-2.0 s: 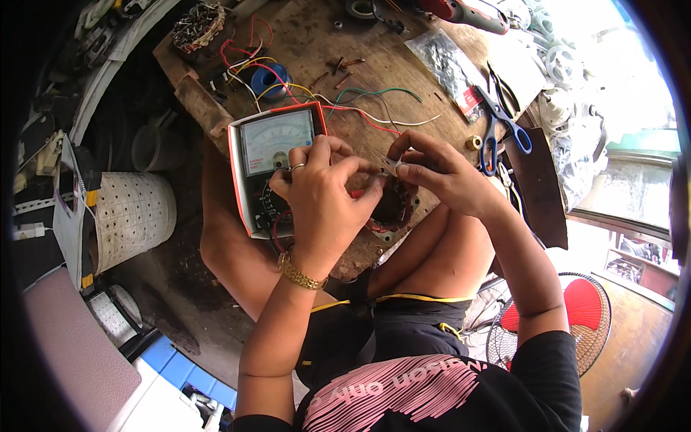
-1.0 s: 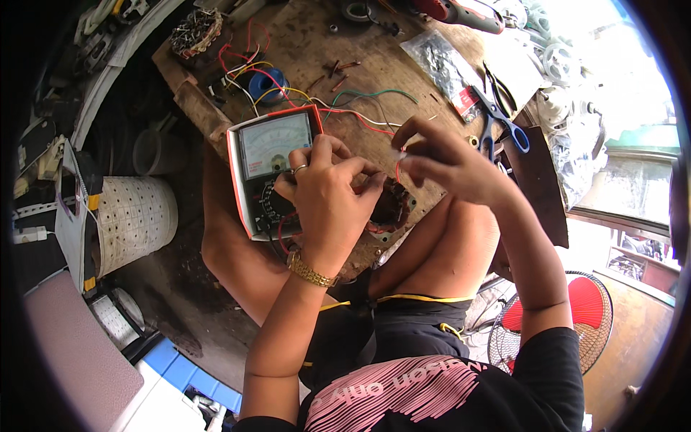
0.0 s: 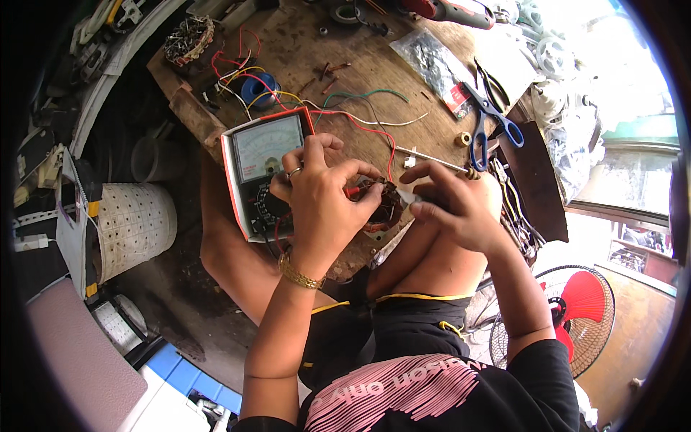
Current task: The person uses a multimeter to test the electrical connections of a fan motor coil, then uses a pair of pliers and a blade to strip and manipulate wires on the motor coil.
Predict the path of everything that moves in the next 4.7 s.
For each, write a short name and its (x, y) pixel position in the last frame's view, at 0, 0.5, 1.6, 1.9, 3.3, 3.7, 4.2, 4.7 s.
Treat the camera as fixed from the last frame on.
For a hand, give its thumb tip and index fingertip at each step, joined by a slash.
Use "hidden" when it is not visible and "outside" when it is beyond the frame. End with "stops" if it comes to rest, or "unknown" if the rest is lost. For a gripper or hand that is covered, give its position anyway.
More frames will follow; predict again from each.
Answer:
red utility knife: (410, 198) (423, 195) (402, 184) (404, 170) (419, 167) (397, 176) (396, 177) (403, 173)
right hand: (411, 203)/(407, 178) (417, 196)/(409, 174) (403, 190)/(402, 170) (406, 179)/(405, 164) (411, 178)/(409, 157) (396, 190)/(395, 167) (398, 185)/(394, 168) (391, 178)/(394, 158)

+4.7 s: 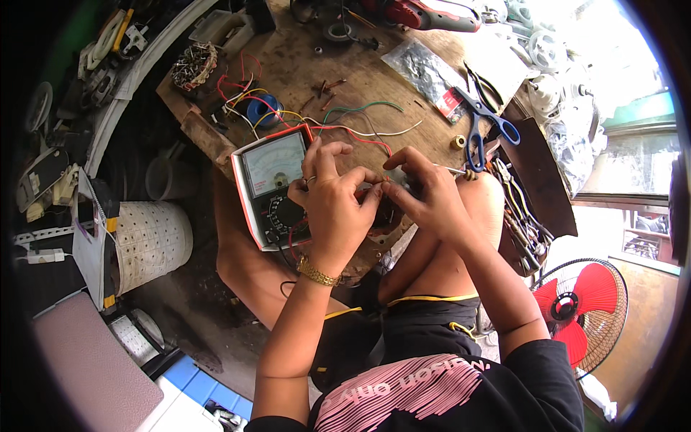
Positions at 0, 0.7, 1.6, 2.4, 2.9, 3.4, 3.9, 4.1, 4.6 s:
red utility knife: (402, 179) (402, 179) (397, 178) (431, 292) (430, 242) (420, 249) (434, 241) (436, 233) (435, 120)
left hand: (379, 187)/(373, 184) (376, 188)/(373, 184) (376, 188)/(373, 184) (380, 189)/(375, 188) (378, 193)/(376, 192) (382, 196)/(381, 195) (381, 191)/(377, 193) (379, 191)/(375, 190) (312, 197)/(298, 174)
right hand: (390, 184)/(392, 166) (388, 188)/(393, 168) (386, 188)/(389, 165) (439, 254)/(433, 228) (417, 228)/(419, 191) (391, 205)/(394, 190) (400, 206)/(400, 180) (412, 188)/(405, 166) (402, 116)/(418, 97)

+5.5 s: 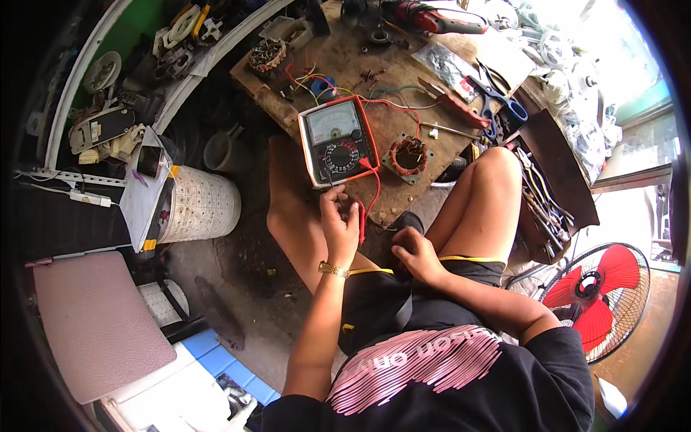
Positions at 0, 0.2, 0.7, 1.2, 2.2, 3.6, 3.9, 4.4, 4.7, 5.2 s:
red multimeter probe with lead: (362, 220) (369, 225) (422, 260) (602, 325) (451, 238) (405, 291) (424, 275) (437, 239) (438, 231) (465, 205)
black multimeter probe with lead: (344, 207) (333, 204) (325, 211) (410, 237) (369, 294) (405, 239) (381, 208) (418, 237) (410, 241) (394, 188)
left hand: (350, 206)/(339, 190) (348, 202)/(343, 185) (320, 214)/(315, 209) (406, 234)/(409, 221) (370, 289)/(373, 294) (411, 232)/(405, 203) (383, 213)/(374, 181) (421, 235)/(433, 219) (430, 231)/(434, 224) (414, 183)/(412, 173)
right hand: (390, 252)/(393, 242) (385, 255)/(385, 244) (443, 279)/(442, 273) unknown

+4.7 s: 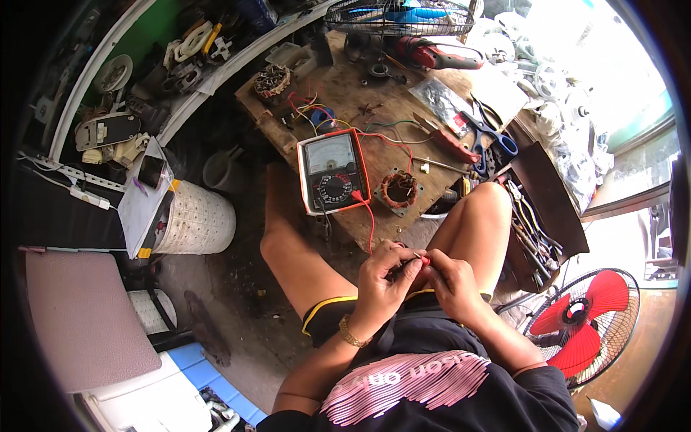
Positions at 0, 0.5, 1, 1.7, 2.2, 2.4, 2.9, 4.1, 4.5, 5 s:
red multimeter probe with lead: (424, 261) (452, 237) (479, 216) (473, 216) (439, 188) (423, 184) (418, 178) (420, 179) (422, 178) (416, 164)
black multimeter probe with lead: (397, 270) (384, 219) (379, 167) stops
left hand: (416, 261)/(420, 255) (403, 216)/(402, 206) (388, 163)/(384, 159) (390, 162)/(390, 159) (394, 158)/(390, 159) stops
right hand: (423, 272)/(424, 265) (443, 246)/(438, 238) (481, 214)/(472, 213) (474, 216)/(465, 211) (430, 185)/(426, 175) (415, 181)/(413, 169) (412, 177)/(410, 169) (412, 179)/(411, 169) (414, 178)/(411, 168) (412, 165)/(413, 153)

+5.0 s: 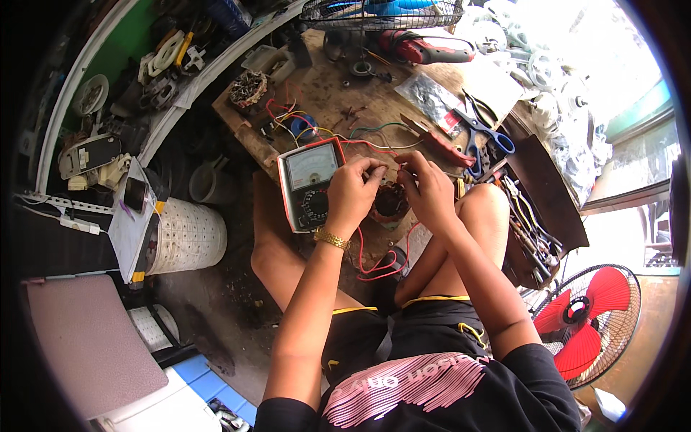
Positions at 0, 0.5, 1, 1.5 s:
red multimeter probe with lead: (406, 172) (403, 172) (412, 184) (407, 181)
right hand: (402, 173)/(402, 160) (399, 172)/(398, 161) (405, 186)/(406, 177) (403, 185)/(404, 174)

